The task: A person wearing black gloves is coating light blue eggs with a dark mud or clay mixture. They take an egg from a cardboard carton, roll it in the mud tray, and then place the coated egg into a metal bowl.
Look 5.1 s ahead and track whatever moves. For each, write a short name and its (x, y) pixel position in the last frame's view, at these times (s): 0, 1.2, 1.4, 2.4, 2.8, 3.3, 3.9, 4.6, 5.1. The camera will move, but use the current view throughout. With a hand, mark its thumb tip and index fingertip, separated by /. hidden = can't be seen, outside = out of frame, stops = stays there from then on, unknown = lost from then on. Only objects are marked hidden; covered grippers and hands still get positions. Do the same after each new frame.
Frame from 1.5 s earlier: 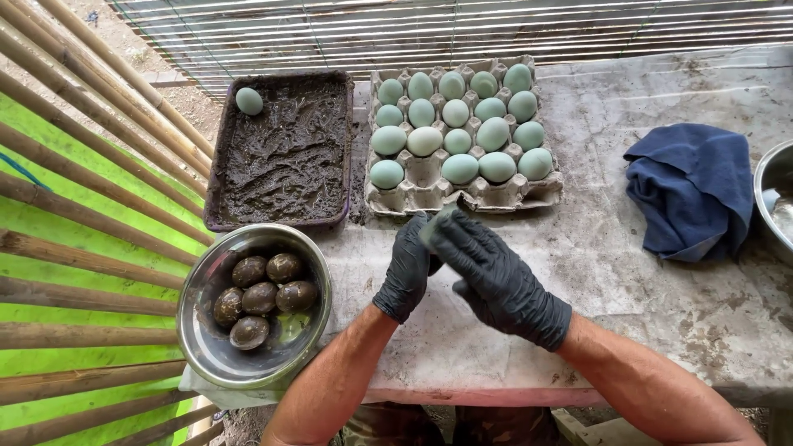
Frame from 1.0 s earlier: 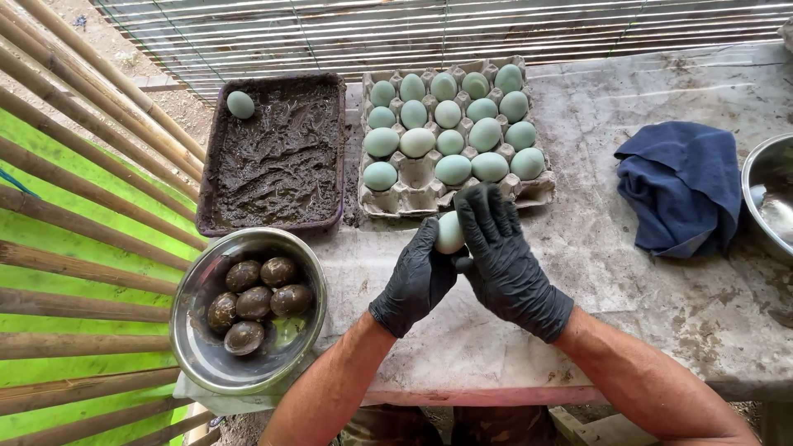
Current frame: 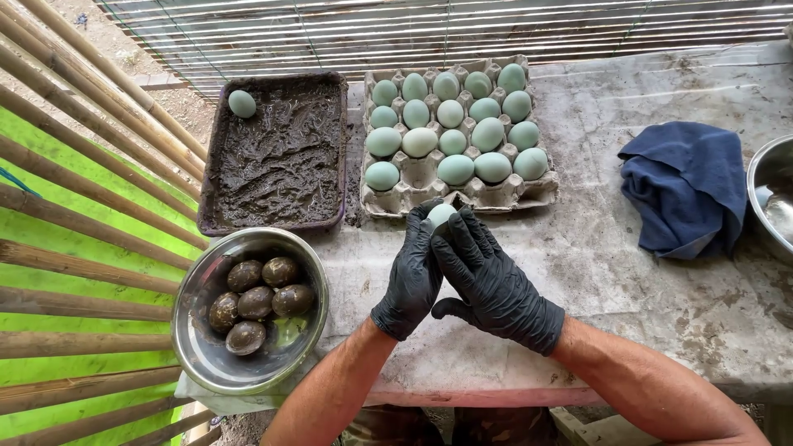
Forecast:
light blue egg: (442, 219) (454, 243) (441, 221) (442, 241) (438, 219) (436, 219) (462, 242) (451, 246) (466, 256)
piece of gray sandpaper: (456, 213) (462, 209) (460, 211) (448, 219) (441, 229) (450, 223) (476, 202) (458, 216) (469, 215)
left hand: (432, 212)/(450, 203) (460, 217)/(474, 207) (431, 207)/(445, 202) (438, 213)/(451, 208) (431, 212)/(443, 204) (442, 219)/(444, 202) (455, 234)/(463, 219) (470, 247)/(479, 233) (479, 243)/(488, 227)
right hand: (425, 311)/(427, 239) (446, 276)/(448, 222) (431, 288)/(422, 241) (442, 271)/(435, 228) (435, 282)/(423, 242) (442, 282)/(429, 241) (458, 265)/(457, 210) (447, 283)/(445, 225) (460, 279)/(458, 217)

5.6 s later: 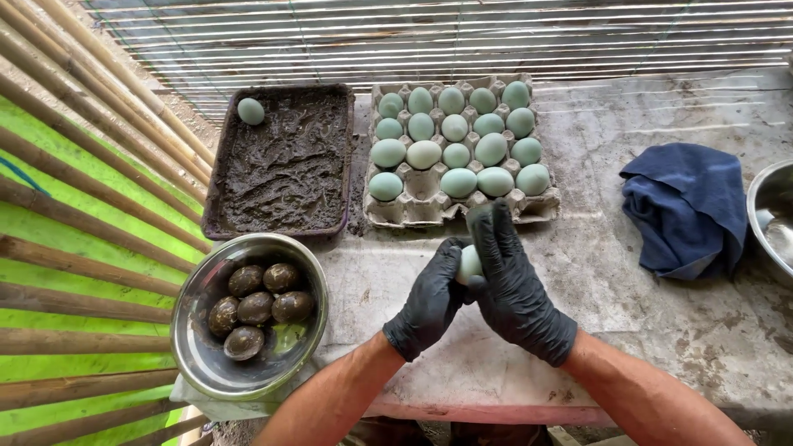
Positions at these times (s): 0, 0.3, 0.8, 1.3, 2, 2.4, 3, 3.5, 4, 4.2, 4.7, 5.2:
light blue egg: (470, 264) (452, 250) (467, 264) (459, 264) (456, 255) (472, 264) (444, 238) (450, 247) (461, 245) (464, 244) (449, 224) (470, 245)
piece of gray sandpaper: (481, 223) (463, 242) (472, 228) (462, 238) (464, 239) (480, 227) (443, 252) (452, 238) (466, 226) (473, 224) (461, 240) (470, 217)
left hand: (458, 246)/(481, 236) (437, 234)/(466, 224) (460, 252)/(483, 244) (470, 265)/(476, 237) (470, 248)/(476, 231) (457, 245)/(478, 250) (420, 229)/(449, 228) (443, 231)/(471, 227) (454, 234)/(460, 221) (483, 263)/(464, 220) (454, 230)/(446, 205) (487, 268)/(473, 216)
right hand: (467, 275)/(475, 220) (448, 290)/(452, 236) (466, 282)/(472, 226) (457, 291)/(461, 233) (454, 287)/(459, 231) (466, 281)/(478, 222) (438, 311)/(435, 260) (455, 296)/(454, 236) (466, 286)/(462, 224) (478, 272)/(473, 216) (456, 283)/(456, 227) (487, 257)/(468, 210)

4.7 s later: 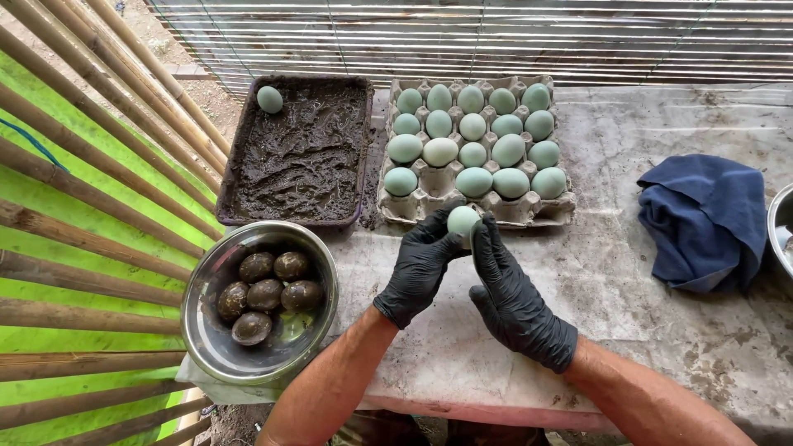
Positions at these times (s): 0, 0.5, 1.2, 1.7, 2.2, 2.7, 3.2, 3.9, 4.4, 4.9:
light blue egg: (463, 223) (484, 245) (475, 244) (481, 253) (466, 254) (490, 281) (487, 275) (489, 281) hidden hidden
piece of gray sandpaper: (476, 239) (486, 217) (482, 217) (488, 214) (464, 234) (476, 226) (481, 226) (483, 226) (461, 247) (487, 223)
left hand: (468, 229)/(461, 204) (500, 269)/(488, 216) (494, 267)/(480, 219) (495, 276)/(487, 232) (489, 273)/(481, 249) (505, 296)/(496, 275) (502, 288)/(492, 265) (506, 293)/(496, 276) (510, 292)/(503, 275) (509, 302)/(504, 279)
right hand: (468, 282)/(471, 226) (502, 257)/(485, 210) (483, 275)/(474, 225) (489, 278)/(476, 222) (478, 296)/(457, 245) (480, 286)/(467, 227) (479, 285)/(475, 223) (477, 287)/(476, 226) (463, 308)/(451, 251) (484, 284)/(480, 220)

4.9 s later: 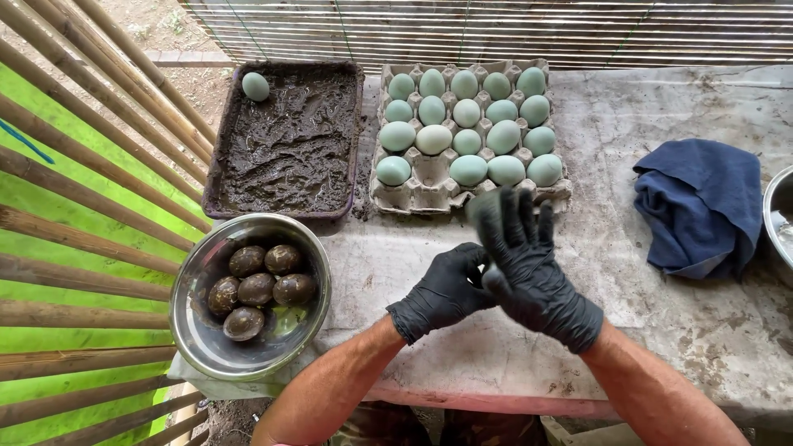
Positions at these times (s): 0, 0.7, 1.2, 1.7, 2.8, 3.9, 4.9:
light blue egg: hidden (483, 270) (489, 272) hidden hidden (499, 273) (449, 248)
piece of gray sandpaper: (482, 213) (478, 217) (482, 219) (462, 235) (470, 226) (501, 220) (524, 225)
left hand: (505, 292)/(500, 268) (505, 282)/(494, 261) (506, 285)/(498, 264) (503, 285)/(489, 265) (493, 280)/(485, 260) (504, 301)/(507, 250) (457, 227)/(469, 213)
right hand: (479, 275)/(475, 210) (474, 272)/(467, 216) (481, 273)/(480, 210) (461, 297)/(452, 236) (467, 282)/(461, 220) (531, 224)/(508, 176) (572, 214)/(532, 180)

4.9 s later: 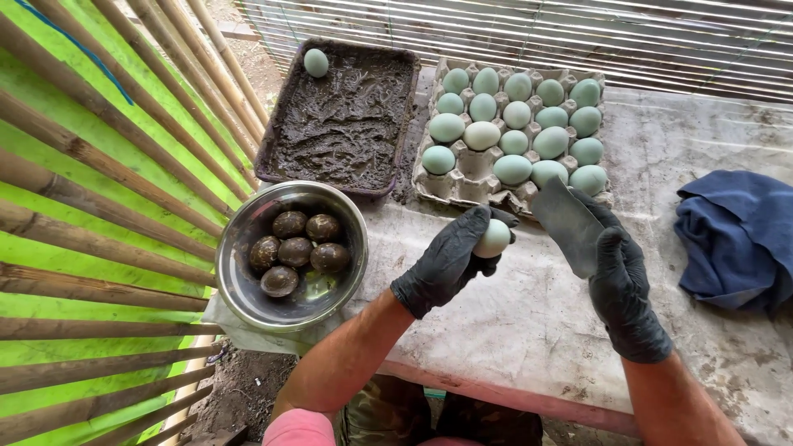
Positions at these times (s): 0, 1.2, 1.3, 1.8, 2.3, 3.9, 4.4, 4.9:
light blue egg: (491, 238) (459, 282) (473, 294) (458, 282) (462, 283) (339, 58) (344, 58) (346, 57)
piece of gray sandpaper: (569, 225) (468, 286) (475, 263) (460, 265) (485, 291) hidden hidden hidden
left hand: (502, 218)/(514, 207) (482, 290)/(462, 257) (496, 308)/(476, 269) (475, 290)/(452, 259) (478, 294)/(453, 268) (334, 66)/(345, 49) (341, 65)/(346, 54) (353, 48)/(366, 26)
right hand: (622, 219)/(581, 185) (473, 335)/(460, 284) (480, 307)/(465, 255) (480, 306)/(458, 261) (495, 304)/(471, 262) unknown

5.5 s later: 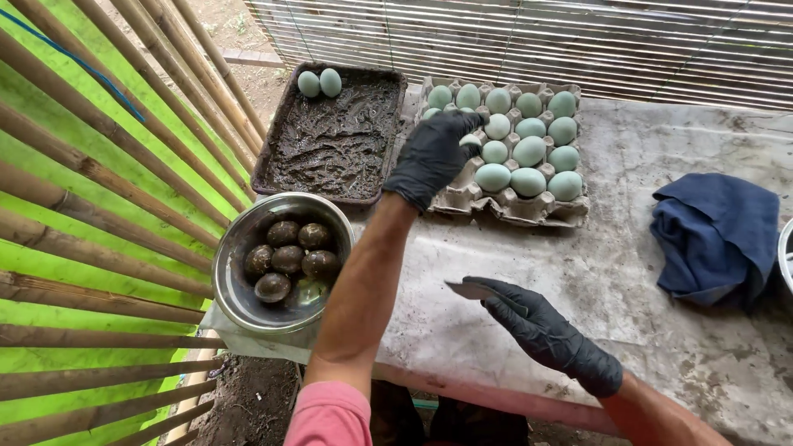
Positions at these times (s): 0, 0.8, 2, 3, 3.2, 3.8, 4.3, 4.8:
piece of gray sandpaper: (472, 291) (496, 338) (497, 328) (491, 331) (489, 334) (487, 333) (497, 332) (503, 332)
light blue egg: (493, 177) (493, 177) (496, 158) (504, 177) (496, 177) stops
left hand: (468, 140)/(483, 114) (500, 180)/(503, 150) (509, 166)/(502, 137) (512, 195)/(514, 164) (497, 193)/(502, 164) (491, 171)/(490, 147) (435, 145)/(432, 118) (438, 131)/(435, 106)
right hand: (486, 301)/(460, 282) (504, 307)/(485, 308) (486, 311)/(467, 301) (484, 315)/(467, 304) (483, 316)/(468, 307) (494, 306)/(479, 302) (504, 310)/(478, 336) (512, 312)/(483, 345)

